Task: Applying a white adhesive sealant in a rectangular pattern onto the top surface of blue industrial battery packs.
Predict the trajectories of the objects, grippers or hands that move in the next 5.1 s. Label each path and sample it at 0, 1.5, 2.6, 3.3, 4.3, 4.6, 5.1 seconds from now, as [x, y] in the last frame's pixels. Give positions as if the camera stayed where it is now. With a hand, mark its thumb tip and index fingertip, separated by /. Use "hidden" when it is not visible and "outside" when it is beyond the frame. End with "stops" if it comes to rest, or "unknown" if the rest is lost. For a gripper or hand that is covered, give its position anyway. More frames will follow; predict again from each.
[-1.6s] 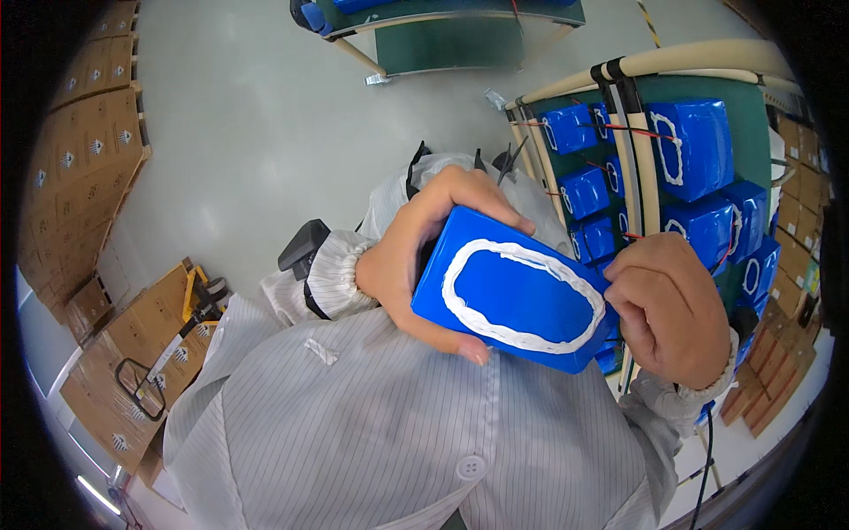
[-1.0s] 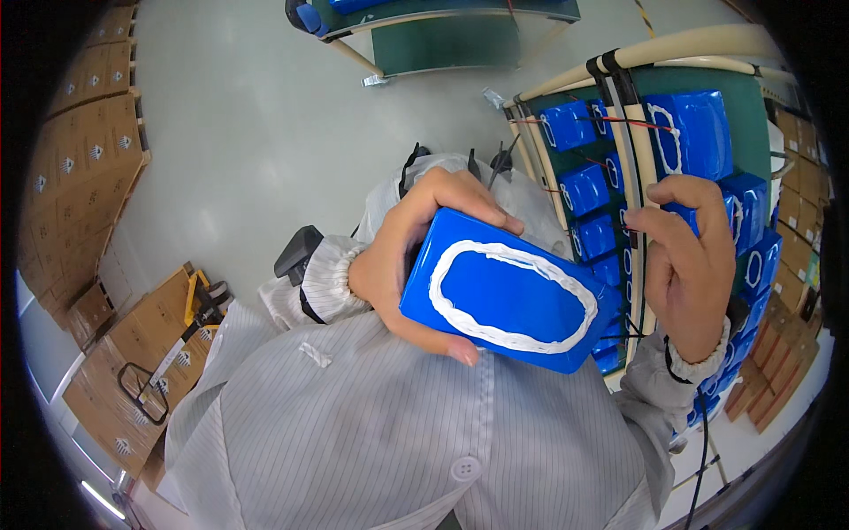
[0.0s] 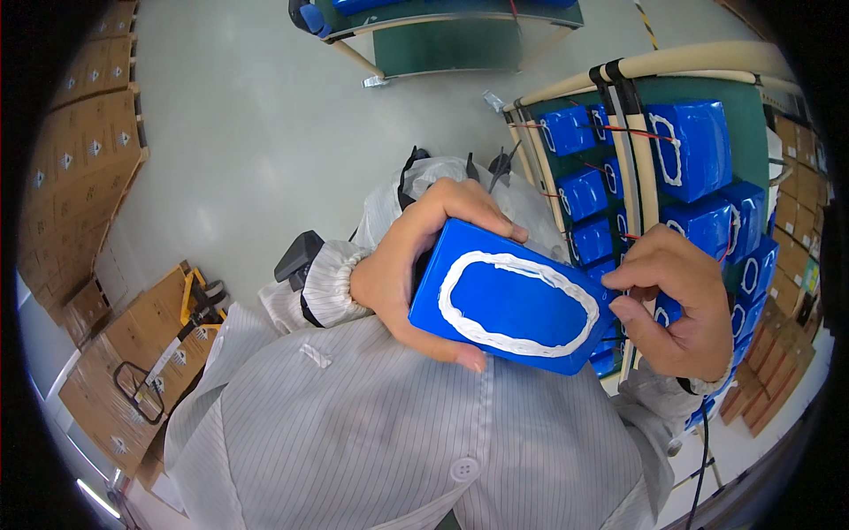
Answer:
blue battery pack with white sealant and wires: [512, 297] [521, 303] [525, 305] [517, 268] [521, 259] [530, 245] [525, 200]
left hand: [471, 370]/[512, 228] [475, 375]/[523, 231] [477, 376]/[526, 237] [476, 349]/[507, 191] [478, 335]/[501, 174] [487, 332]/[513, 150] [511, 170]/[523, 77]
right hand: [626, 290]/[622, 273] [622, 298]/[623, 289] [637, 252]/[639, 253] [636, 303]/[617, 249] [556, 284]/[555, 206] [505, 270]/[532, 161] [638, 207]/[607, 143]

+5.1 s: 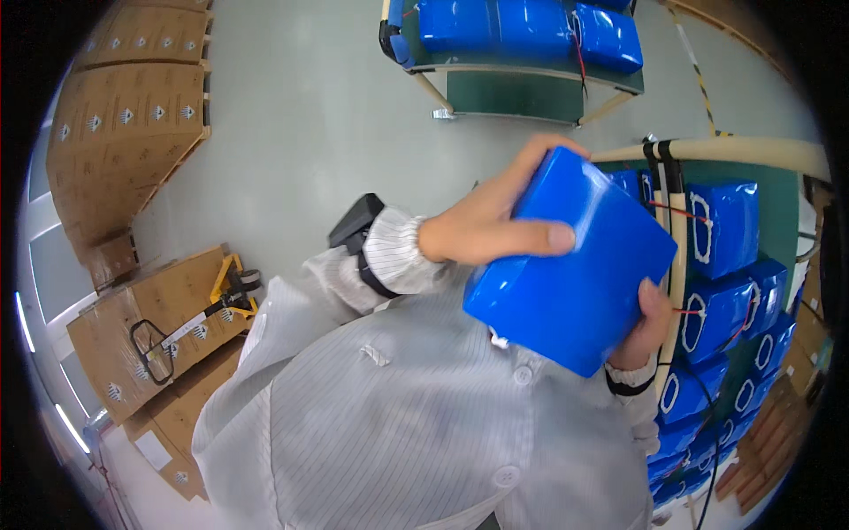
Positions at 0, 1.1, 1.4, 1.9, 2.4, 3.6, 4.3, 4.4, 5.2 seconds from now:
blue battery pack with white sealant and wires: [570, 262] [607, 288] [595, 293] [573, 283] [561, 294] [568, 304] [575, 302] [574, 302] [578, 323]
left hand: [565, 240]/[586, 156] [556, 373]/[608, 205] [487, 299]/[571, 198] [532, 337]/[561, 202] [450, 196]/[557, 214] [435, 205]/[570, 233] [505, 189]/[570, 234] [503, 194]/[569, 234] [543, 358]/[591, 284]

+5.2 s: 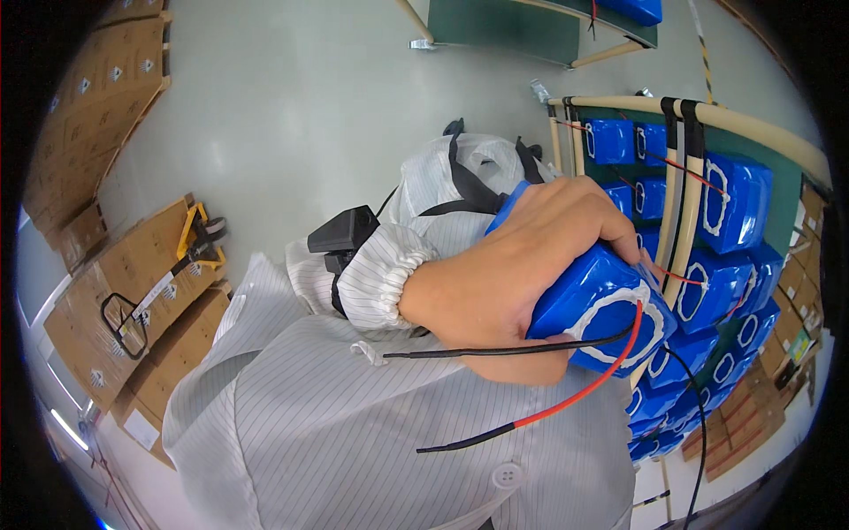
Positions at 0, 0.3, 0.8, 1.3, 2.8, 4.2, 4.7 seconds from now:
blue battery pack with white sealant and wires: [594, 291] [589, 293] [586, 293] [589, 283] [599, 306] [748, 294] [785, 214]
left hand: [561, 337]/[630, 257] [565, 347]/[623, 262] [574, 303]/[609, 264] [579, 272]/[600, 236] [556, 288]/[583, 203] [791, 273]/[777, 175] [554, 125]/[588, 132]
right hand: [616, 247]/[587, 217] [614, 256]/[591, 221] [588, 268]/[590, 225] [582, 263]/[587, 223] [683, 333]/[663, 258] [737, 335]/[731, 286] [792, 235]/[786, 216]

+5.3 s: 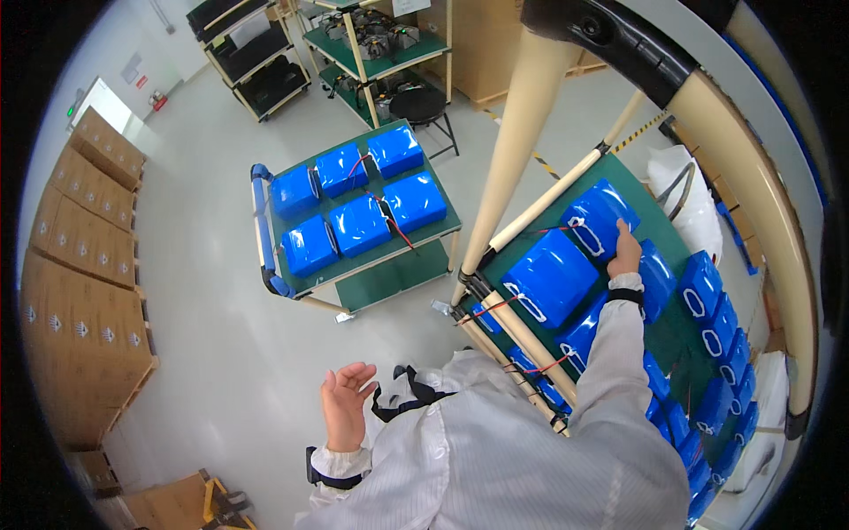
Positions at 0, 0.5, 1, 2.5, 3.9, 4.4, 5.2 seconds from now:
blue battery pack with white sealant and wires: [700, 286] [700, 286] [700, 286] [690, 293] [695, 354] [520, 458] [476, 485]
left hand: [328, 371]/[361, 367] [340, 347]/[359, 350] [397, 322]/[408, 331] [432, 412]/[440, 413] [522, 430]/[527, 411] [478, 473]/[501, 414] [463, 525]/[449, 452]
right hand: [624, 218]/[619, 220] [729, 342]/[725, 335] [753, 379]/[758, 375] [710, 264]/[718, 250] [731, 375]/[714, 340] [586, 448]/[540, 419] [504, 529]/[512, 461]

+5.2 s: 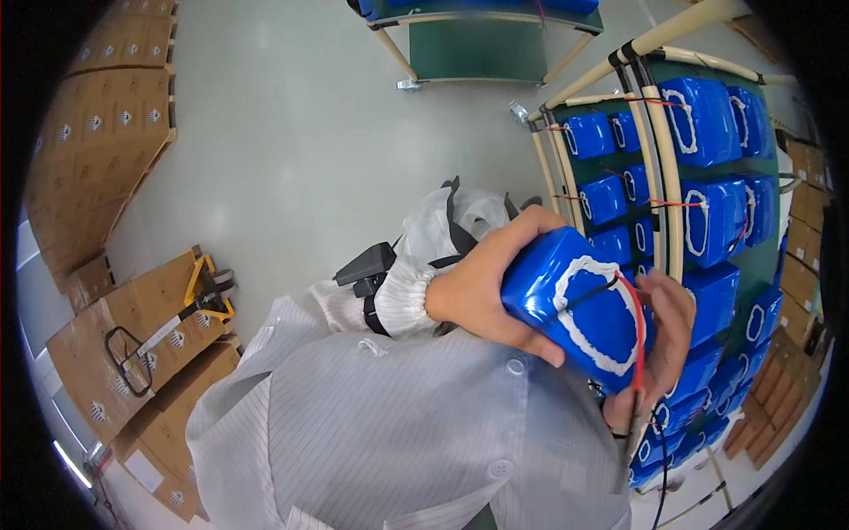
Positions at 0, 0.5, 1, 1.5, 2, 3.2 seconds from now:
left hand: [537, 368]/[572, 235] [545, 369]/[567, 247] [549, 371]/[572, 256] [546, 367]/[574, 251] [548, 360]/[573, 250] [553, 353]/[579, 244]
right hand: [626, 394]/[649, 287] [557, 362]/[579, 349] [542, 357]/[580, 339] [537, 363]/[575, 350] [542, 360]/[583, 347] [550, 361]/[586, 341]

